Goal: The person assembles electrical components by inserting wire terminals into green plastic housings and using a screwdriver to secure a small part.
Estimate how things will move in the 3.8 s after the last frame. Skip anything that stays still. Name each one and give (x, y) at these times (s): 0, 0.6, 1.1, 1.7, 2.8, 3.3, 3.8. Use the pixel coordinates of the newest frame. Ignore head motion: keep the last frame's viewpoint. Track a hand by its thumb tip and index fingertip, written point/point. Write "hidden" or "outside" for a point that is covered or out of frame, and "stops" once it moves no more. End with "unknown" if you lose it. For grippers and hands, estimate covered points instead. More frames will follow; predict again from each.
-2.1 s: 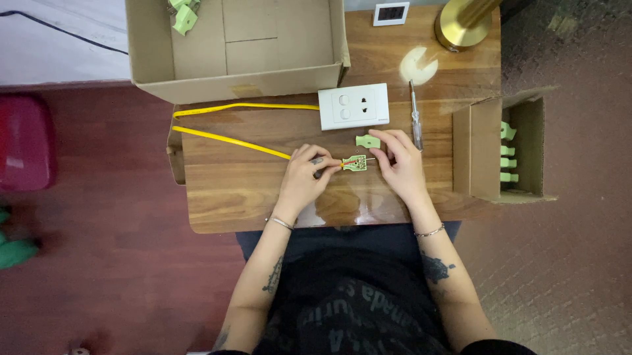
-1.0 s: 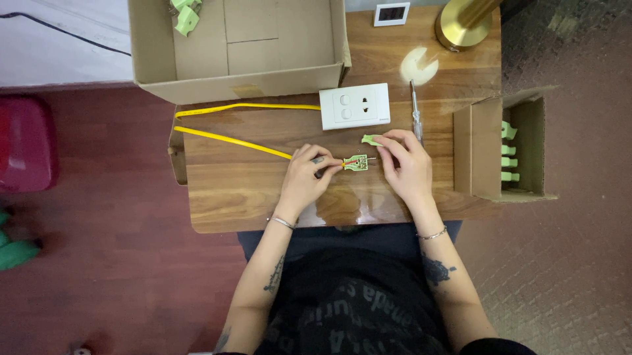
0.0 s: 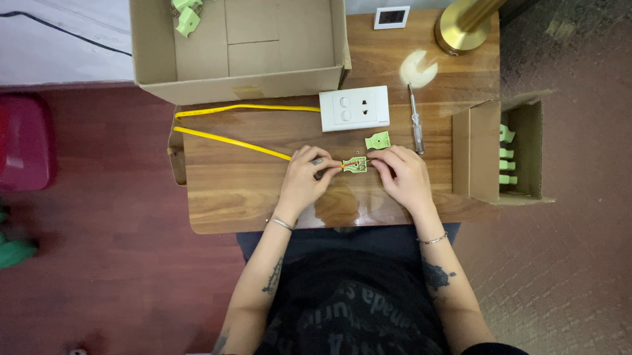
right hand: (371, 159)/(369, 158) (374, 162)/(372, 161) (379, 159)/(378, 157) (382, 155)/(381, 153) (374, 161)/(372, 159) (370, 171)/(370, 168) (371, 169)/(371, 168)

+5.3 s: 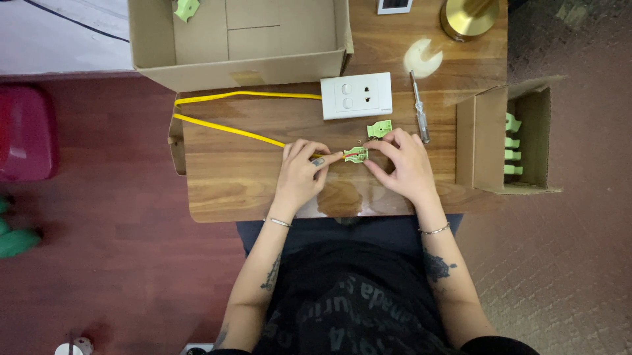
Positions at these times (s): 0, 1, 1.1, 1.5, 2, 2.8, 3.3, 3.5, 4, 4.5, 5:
left hand: (326, 162)/(339, 159) (346, 137)/(357, 133) (346, 134)/(357, 130) (338, 131)/(345, 127) (342, 137)/(347, 131) (356, 162)/(356, 146) stops
right hand: (366, 162)/(367, 147) (366, 162)/(367, 147) (366, 162)/(368, 147) (367, 162)/(366, 146) (365, 162)/(368, 147) (381, 153)/(382, 148) (381, 151)/(380, 148) (381, 151)/(381, 150) (372, 158)/(371, 156) (372, 157)/(373, 155) (387, 145)/(388, 144)

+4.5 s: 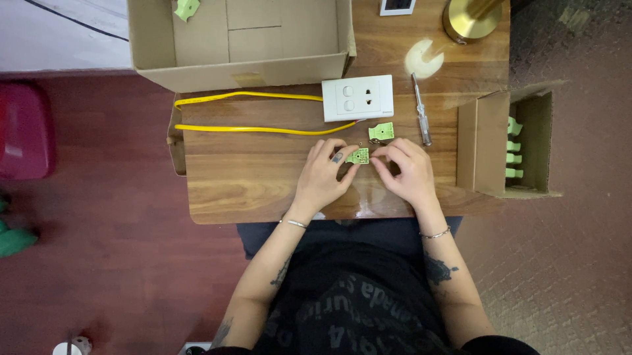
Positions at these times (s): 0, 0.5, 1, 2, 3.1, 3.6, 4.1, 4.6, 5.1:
green plastic plug cover: (381, 131) (381, 131) (381, 131) (380, 132) (389, 130) (384, 138) (359, 154) stops
right hand: (373, 159)/(374, 157) (388, 147)/(389, 146) (380, 153)/(381, 153) (390, 140)/(385, 128) (385, 139)/(398, 123) (380, 148)/(389, 133) (361, 164)/(362, 147) (361, 165)/(362, 150) (364, 163)/(364, 153)

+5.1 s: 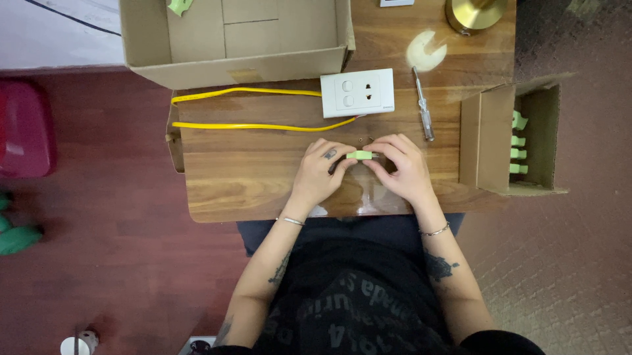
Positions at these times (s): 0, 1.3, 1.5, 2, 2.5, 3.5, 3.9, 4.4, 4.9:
green plastic plug cover: (359, 154) hidden hidden hidden hidden hidden hidden hidden (361, 137)
green plastic plug base: (359, 157) (359, 153) (358, 152) (359, 152) (361, 152) (361, 150) (362, 152) (359, 152) (357, 135)
metal plug prong: hidden (376, 147) (375, 148) (374, 148) hidden hidden hidden (373, 147) (369, 123)
metal plug prong: (375, 155) (376, 154) (374, 155) (374, 155) (374, 154) (374, 153) (374, 154) (374, 154) (372, 125)
left hand: (355, 159)/(356, 152) (341, 149)/(347, 146) (339, 148)/(341, 144) (342, 146)/(340, 145) (352, 149)/(350, 148) (355, 160)/(358, 156) (354, 160)/(357, 152) (347, 162)/(359, 153) (353, 148)/(355, 133)
right hand: (364, 159)/(364, 150) (364, 159)/(368, 145) (364, 159)/(367, 145) (363, 158)/(367, 145) (364, 158)/(368, 144) (364, 158)/(367, 144) (364, 158)/(367, 143) (384, 141)/(381, 137) (383, 139)/(377, 136)

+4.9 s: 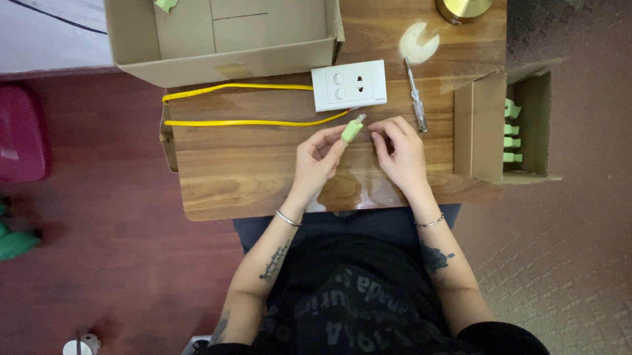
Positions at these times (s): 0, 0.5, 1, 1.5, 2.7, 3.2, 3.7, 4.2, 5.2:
clear-handled screwdriver: (416, 97) (416, 97) (416, 97) (416, 97) (419, 108) (395, 150) (382, 149) (378, 146) (381, 142)
metal plug prong: (360, 116) (346, 108) stops
metal plug prong: (363, 118) (352, 110) (354, 111) hidden (353, 111) stops
small metal screw: (368, 129) (362, 129) (356, 130) (346, 127) stops
right hand: (375, 133)/(369, 129) (366, 132)/(365, 133) (361, 125)/(358, 128) (351, 119)/(348, 123) (423, 122)/(430, 119) (401, 161)/(402, 152) (388, 158)/(386, 150) (387, 157)/(384, 147) (388, 146)/(393, 128)

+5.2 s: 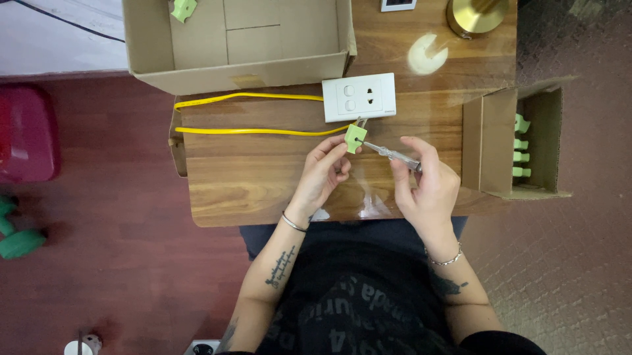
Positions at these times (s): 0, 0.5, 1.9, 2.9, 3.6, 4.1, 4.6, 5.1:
right hand: (399, 159)/(404, 142) (393, 158)/(405, 143) (402, 156)/(402, 145) (393, 160)/(395, 148) (397, 158)/(392, 149) (397, 166)/(397, 158) stops

